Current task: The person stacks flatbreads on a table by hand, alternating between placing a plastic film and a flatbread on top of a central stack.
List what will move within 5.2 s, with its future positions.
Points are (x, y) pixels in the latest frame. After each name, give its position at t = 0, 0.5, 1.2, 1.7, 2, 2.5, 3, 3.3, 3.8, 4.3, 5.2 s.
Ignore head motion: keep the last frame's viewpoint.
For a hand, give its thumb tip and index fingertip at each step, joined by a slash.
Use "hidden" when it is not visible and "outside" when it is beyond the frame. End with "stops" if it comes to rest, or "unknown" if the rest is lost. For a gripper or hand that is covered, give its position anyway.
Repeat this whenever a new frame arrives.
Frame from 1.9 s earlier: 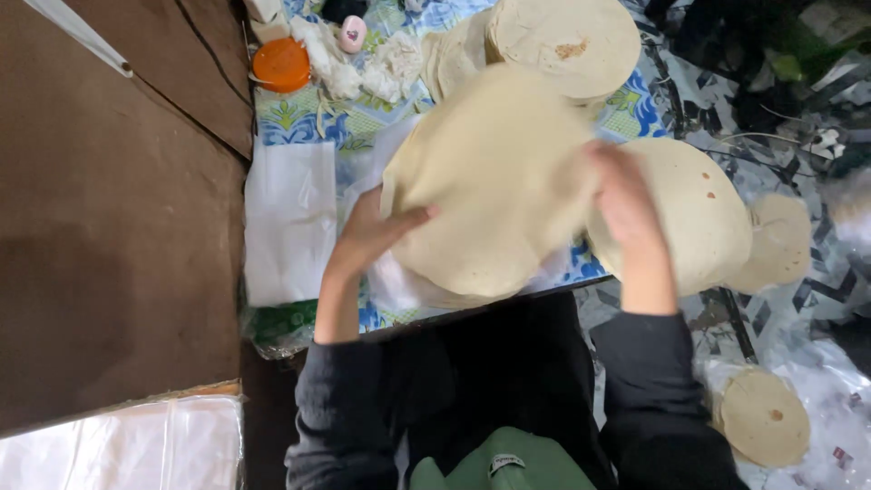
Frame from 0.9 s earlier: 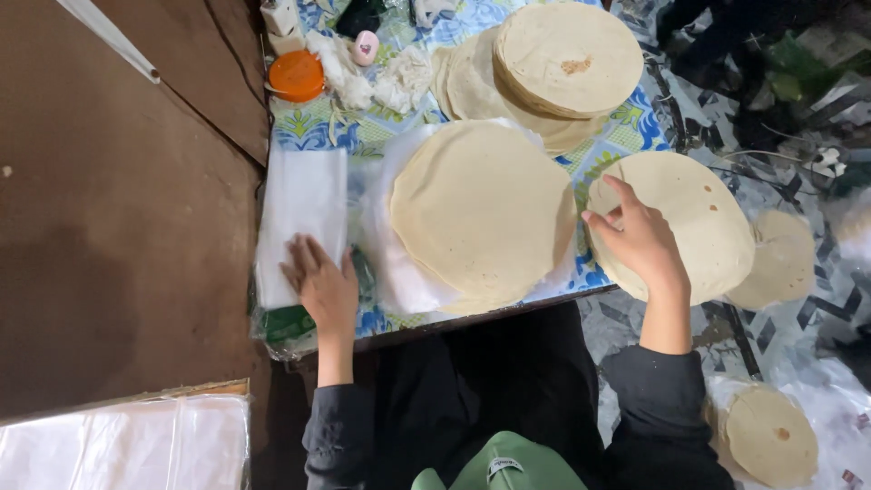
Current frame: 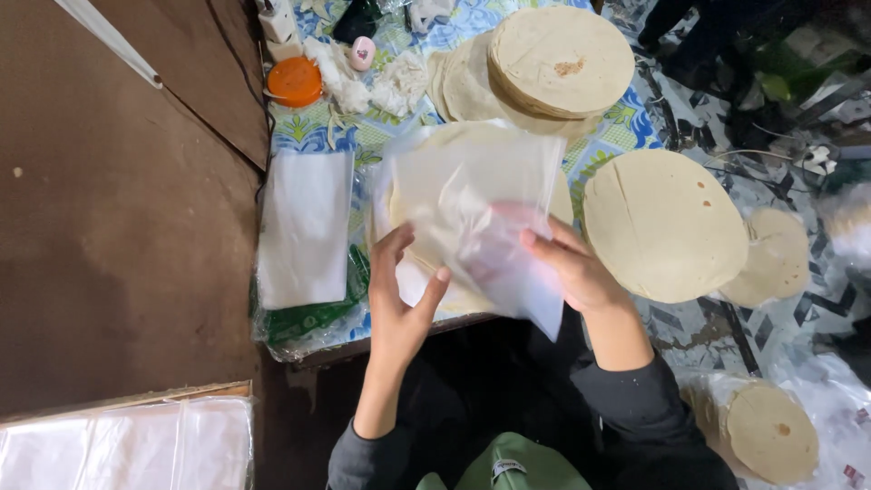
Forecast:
clear plastic film: (474, 222) (478, 224) (491, 207) (472, 205) (475, 209) (478, 209) (473, 213) (476, 207) (476, 209) (476, 207) (469, 210)
left hand: (447, 271)/(412, 228) (428, 263)/(430, 260) (392, 196)/(404, 195) (399, 181)/(387, 200) (393, 198)/(393, 211) (406, 250)/(407, 257) (399, 251)/(401, 255) (395, 198)/(389, 205) (392, 179)/(377, 186) (487, 193)/(474, 163) (376, 204)/(370, 178)
right hand: (529, 233)/(498, 205) (604, 223)/(560, 192) (586, 188)/(580, 186) (538, 166)/(552, 146) (557, 163)/(572, 144) (571, 230)/(576, 179) (561, 239)/(557, 204) (560, 194)/(560, 173) (564, 172)/(560, 161) (494, 193)/(489, 155) (514, 171)/(537, 145)

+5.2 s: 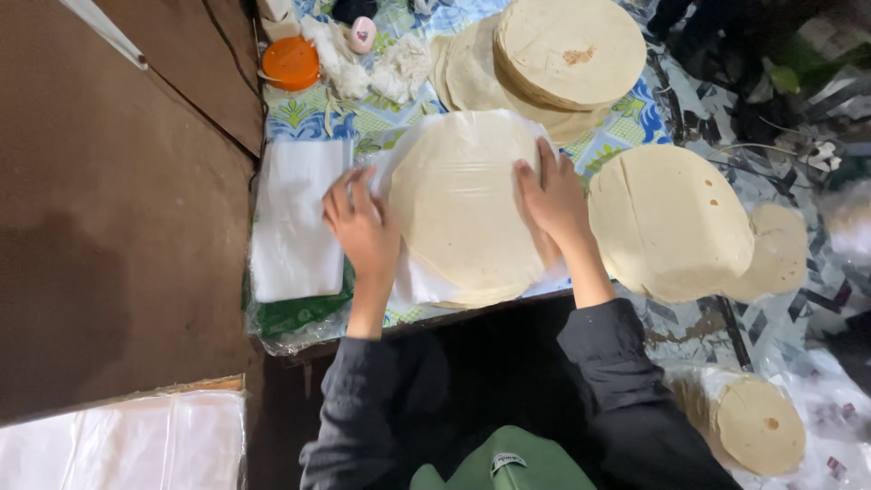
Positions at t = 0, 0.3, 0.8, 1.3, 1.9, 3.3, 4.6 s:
left hand: (376, 197)/(369, 170) (410, 275)/(405, 277) (408, 288)/(404, 294) (472, 194)/(448, 154) (447, 155)/(401, 135) stops
right hand: (519, 165)/(543, 138) (568, 200)/(578, 184) (577, 242)/(584, 225) (487, 185)/(481, 152) (574, 177)/(592, 154) (593, 208)/(599, 198) (600, 206)/(611, 200)

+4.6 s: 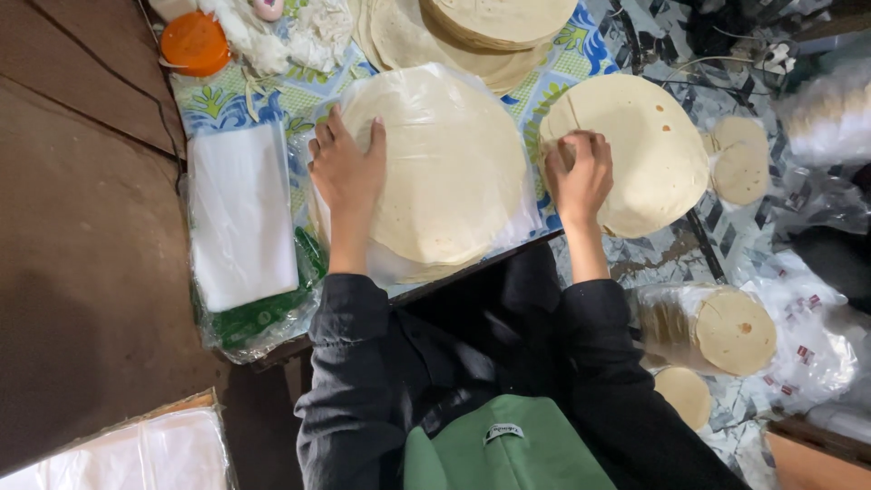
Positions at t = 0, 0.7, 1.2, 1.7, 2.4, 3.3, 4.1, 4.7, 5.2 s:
right hand: (554, 152)/(565, 143) (630, 123)/(649, 99) (694, 124)/(695, 123) (694, 128)/(700, 126) (689, 125)/(693, 123) (672, 130)/(669, 126) (598, 231)/(598, 211) (608, 208)/(611, 199) (603, 187)/(613, 180)

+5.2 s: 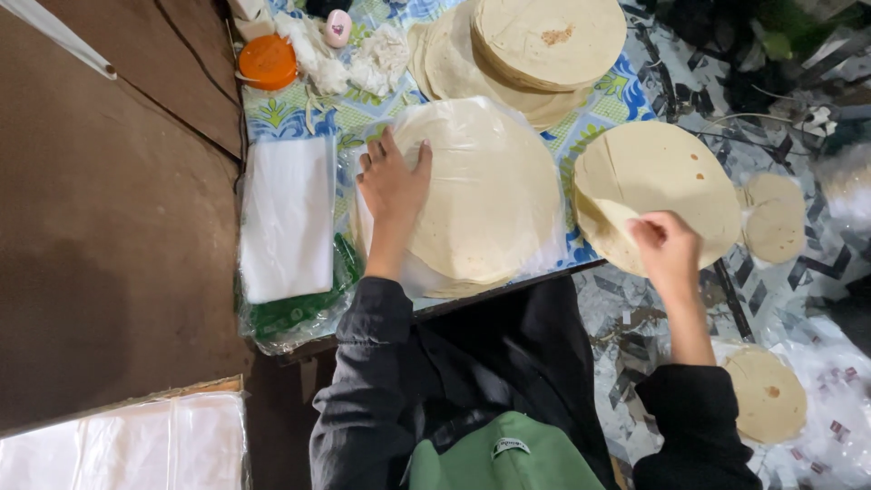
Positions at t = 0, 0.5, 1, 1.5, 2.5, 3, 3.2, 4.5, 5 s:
round flatbread with brown spots: (659, 192) (660, 192) (662, 194) (689, 197) (791, 219) (578, 195) (520, 317) (461, 194) (457, 191)
left hand: (427, 146)/(386, 128) (426, 147)/(385, 130) (423, 149)/(382, 134) (423, 148)/(382, 132) (432, 154)/(412, 137) (454, 192)/(453, 157) (444, 369)/(460, 319) (382, 214)/(375, 211) (385, 234)/(379, 229)
right hand: (632, 222)/(642, 217) (623, 202)/(638, 197) (653, 172)/(663, 174) (737, 182)/(741, 186) outside/(850, 176) (699, 161)/(714, 162) (631, 244)/(630, 239) (545, 158)/(549, 158) (550, 177)/(552, 159)

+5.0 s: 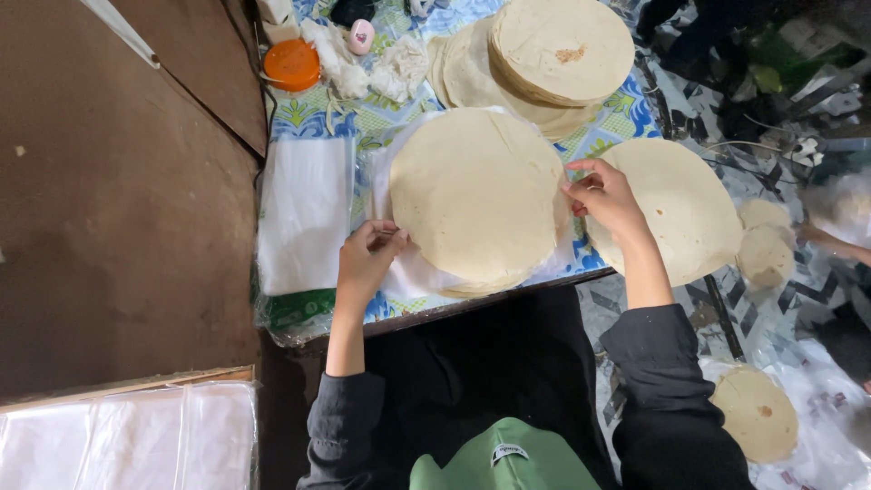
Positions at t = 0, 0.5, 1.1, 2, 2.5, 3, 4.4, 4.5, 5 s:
clear plastic film: (305, 215) (305, 215) (303, 208) (373, 171) (379, 185) (343, 181) (461, 151) (463, 154) (475, 141)
left hand: (403, 235)/(396, 229) (403, 233)/(398, 229) (338, 251)/(321, 237) (404, 235)/(375, 213) (381, 228)/(358, 209) (328, 247)/(318, 216) (353, 226)/(331, 206) (355, 208)/(343, 196) (385, 174)/(397, 175)
right hand: (565, 187)/(567, 170) (561, 192)/(564, 173) (526, 190)/(527, 164) (402, 211)/(389, 183) (400, 208)/(385, 181) (405, 207)/(385, 182) (549, 155)/(546, 150) (551, 176)/(547, 156) (557, 185)/(544, 119)

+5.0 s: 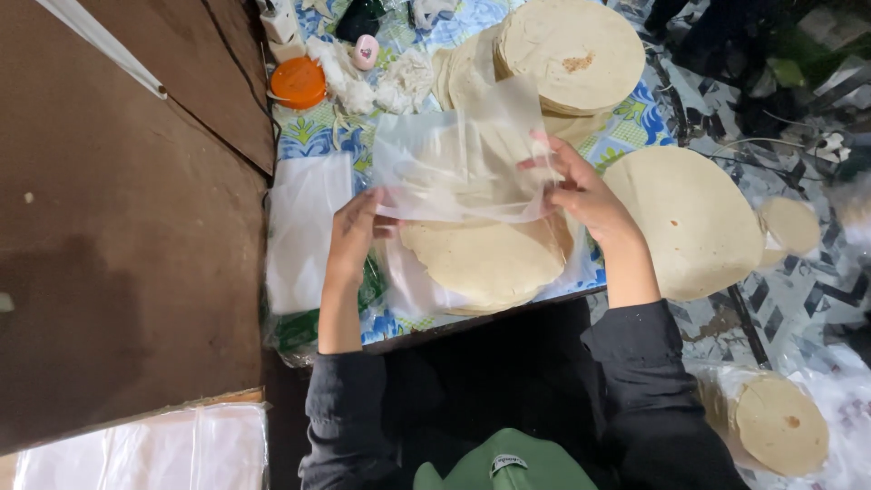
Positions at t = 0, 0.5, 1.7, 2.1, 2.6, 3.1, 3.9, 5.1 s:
clear plastic film: (460, 163) (467, 177) (473, 209) stops
left hand: (377, 194)/(390, 194) (389, 212)/(374, 187) (415, 274)/(412, 258) (435, 232)/(430, 212) (411, 240)/(405, 231) (476, 203)/(436, 167) (434, 206)/(385, 173) (434, 207)/(387, 174)
right hand: (549, 200)/(534, 134) (567, 182)/(558, 138) (573, 244)/(559, 208) (534, 201)/(538, 166) (483, 207)/(491, 161) (511, 202)/(532, 162) (549, 195)/(542, 163) (550, 195)/(543, 164)

